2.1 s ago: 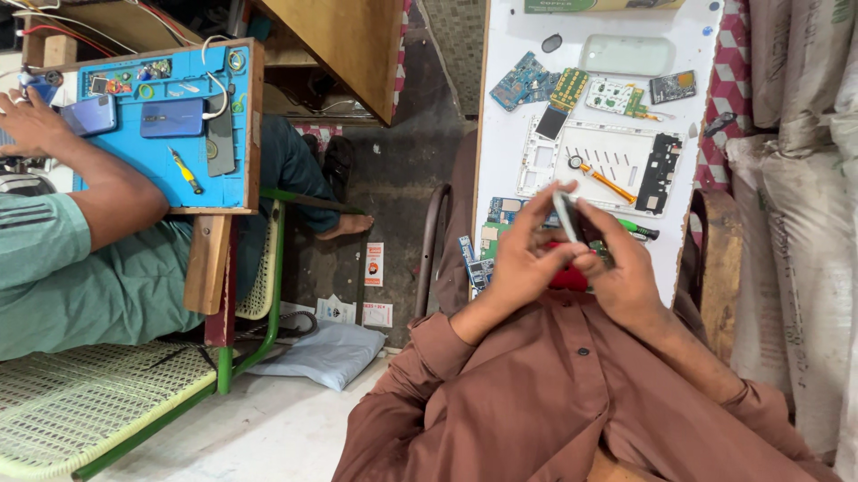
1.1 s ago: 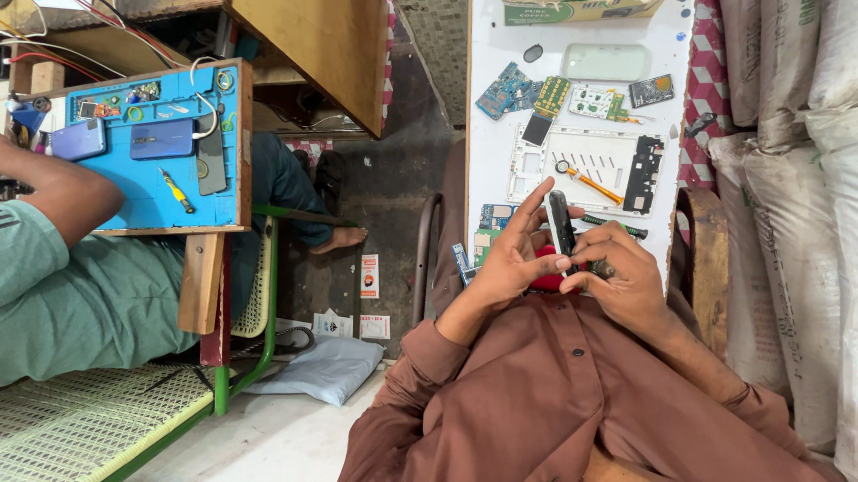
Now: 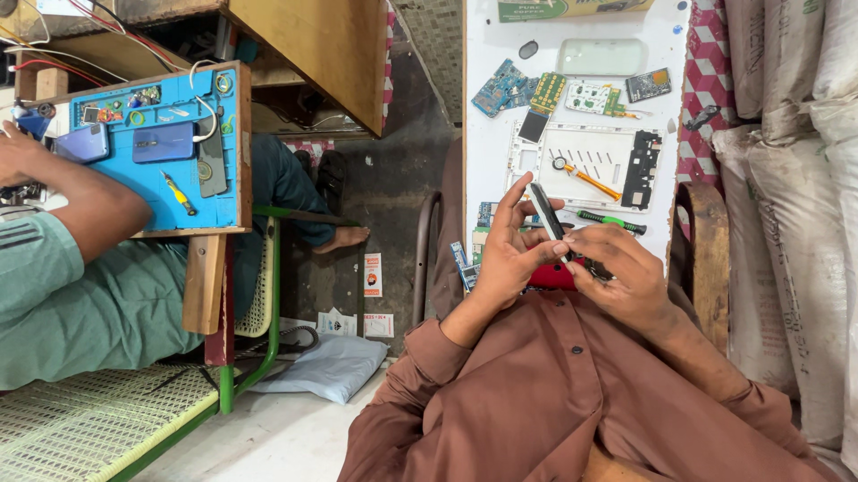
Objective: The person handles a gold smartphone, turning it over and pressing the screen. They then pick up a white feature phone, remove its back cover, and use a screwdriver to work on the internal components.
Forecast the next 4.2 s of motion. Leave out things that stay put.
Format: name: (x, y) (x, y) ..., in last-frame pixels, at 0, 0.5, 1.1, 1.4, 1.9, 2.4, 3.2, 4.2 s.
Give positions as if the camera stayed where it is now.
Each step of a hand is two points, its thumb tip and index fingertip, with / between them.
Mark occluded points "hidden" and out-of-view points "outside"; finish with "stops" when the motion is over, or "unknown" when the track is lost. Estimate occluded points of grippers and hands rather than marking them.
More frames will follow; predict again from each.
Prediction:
white and black feature phone: (548, 222) (546, 222) (555, 229) (564, 235) (565, 232) (558, 232) (554, 231) (546, 224)
left hand: (561, 246)/(528, 175) (559, 248)/(526, 179) (567, 262)/(542, 186) (573, 270)/(557, 191) (575, 272)/(560, 184) (571, 271)/(549, 184) (566, 265)/(546, 182) (563, 254)/(526, 177)
right hand: (572, 264)/(573, 239) (572, 265)/(569, 242) (577, 276)/(578, 235) (577, 279)/(577, 233) (579, 281)/(583, 233) (574, 282)/(579, 224) (592, 265)/(573, 229) (569, 269)/(572, 242)

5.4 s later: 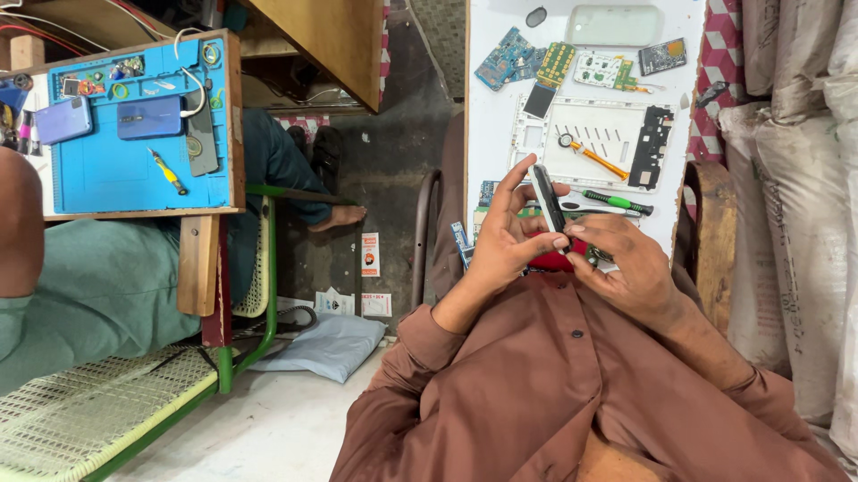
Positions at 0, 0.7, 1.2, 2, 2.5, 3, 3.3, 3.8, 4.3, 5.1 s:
white and black feature phone: (550, 205) (490, 183) (481, 192) (486, 202) (485, 204) (480, 201) (482, 200) (486, 198) (493, 202) (495, 221)
orange screwdriver with round magnet: (597, 159) (597, 159) (599, 156) (556, 263) (558, 262) (561, 255) (561, 254) (562, 253) (562, 259) (610, 262)
left hand: (563, 242)/(530, 156) (491, 194)/(459, 144) (455, 201)/(461, 148) (459, 214)/(466, 164) (463, 216)/(464, 166) (485, 228)/(441, 161) (497, 225)/(443, 165) (500, 224)/(443, 164) (487, 218)/(457, 160) (468, 222)/(492, 191)
right hand: (568, 253)/(577, 224) (614, 193)/(615, 172) (597, 164)/(597, 151) (557, 271)/(558, 249) (558, 270)/(559, 248) (562, 269)/(565, 246) (562, 263)/(566, 247) (566, 261)/(570, 245) (564, 266)/(574, 250) (602, 268)/(608, 246)

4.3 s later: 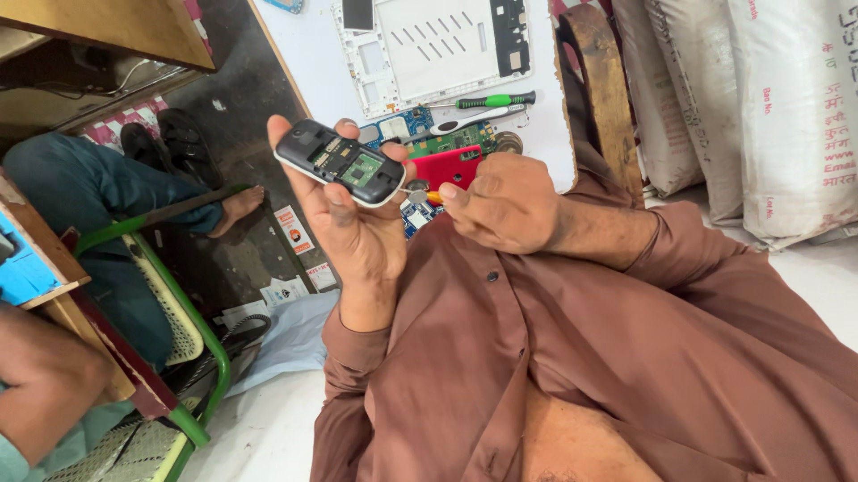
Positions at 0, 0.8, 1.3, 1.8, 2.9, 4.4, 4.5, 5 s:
white and black feature phone: (341, 162) (360, 177) (378, 184) (390, 190) (391, 207) (403, 231) (400, 224) (401, 185)
orange screwdriver with round magnet: (440, 198) (487, 186) (479, 183) (477, 184) (469, 218) (477, 190) (479, 184) (495, 173)
left hand: (331, 193)/(280, 122) (327, 193)/(341, 142) (342, 201)/(375, 163) (357, 218)/(372, 175) (356, 225)/(379, 201) (422, 241)/(414, 209) (422, 236)/(416, 202) (394, 218)/(397, 156)
right hand: (451, 198)/(447, 185) (485, 190)/(481, 165) (474, 186)/(474, 160) (479, 188)/(477, 163) (474, 219)/(465, 200) (502, 173)/(477, 175) (488, 178)/(475, 170) (489, 179)/(487, 159)

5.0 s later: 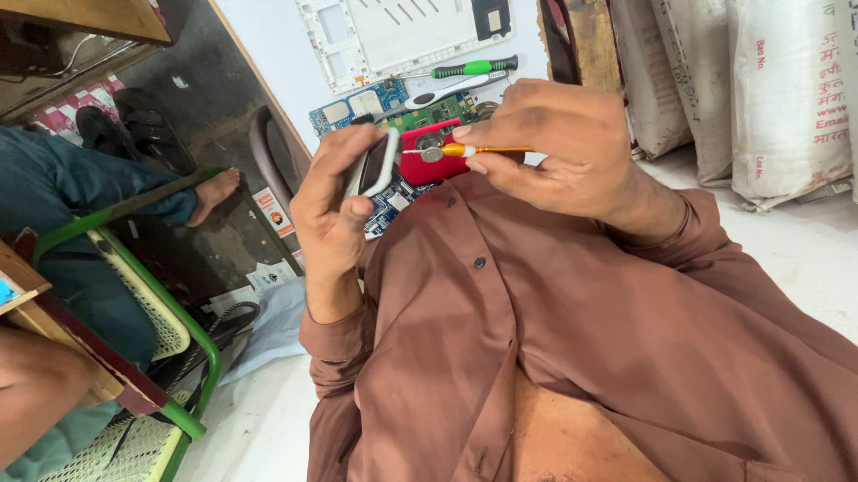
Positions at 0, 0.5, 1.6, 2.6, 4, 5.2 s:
white and black feature phone: (374, 166) (348, 161) (326, 155) (312, 162) (319, 169) (331, 163)
orange screwdriver with round magnet: (473, 150) (447, 173) (426, 193) (423, 196) (426, 183) (434, 179)
left hand: (368, 203)/(368, 134) (351, 202)/(288, 95) (269, 166)/(294, 95) (288, 200)/(257, 120) (343, 190)/(239, 161) (287, 173)/(317, 124)
right hand: (468, 155)/(464, 133) (448, 181)/(440, 160) (430, 195)/(421, 180) (427, 198)/(417, 182) (436, 185)/(426, 167) (439, 181)/(433, 160)

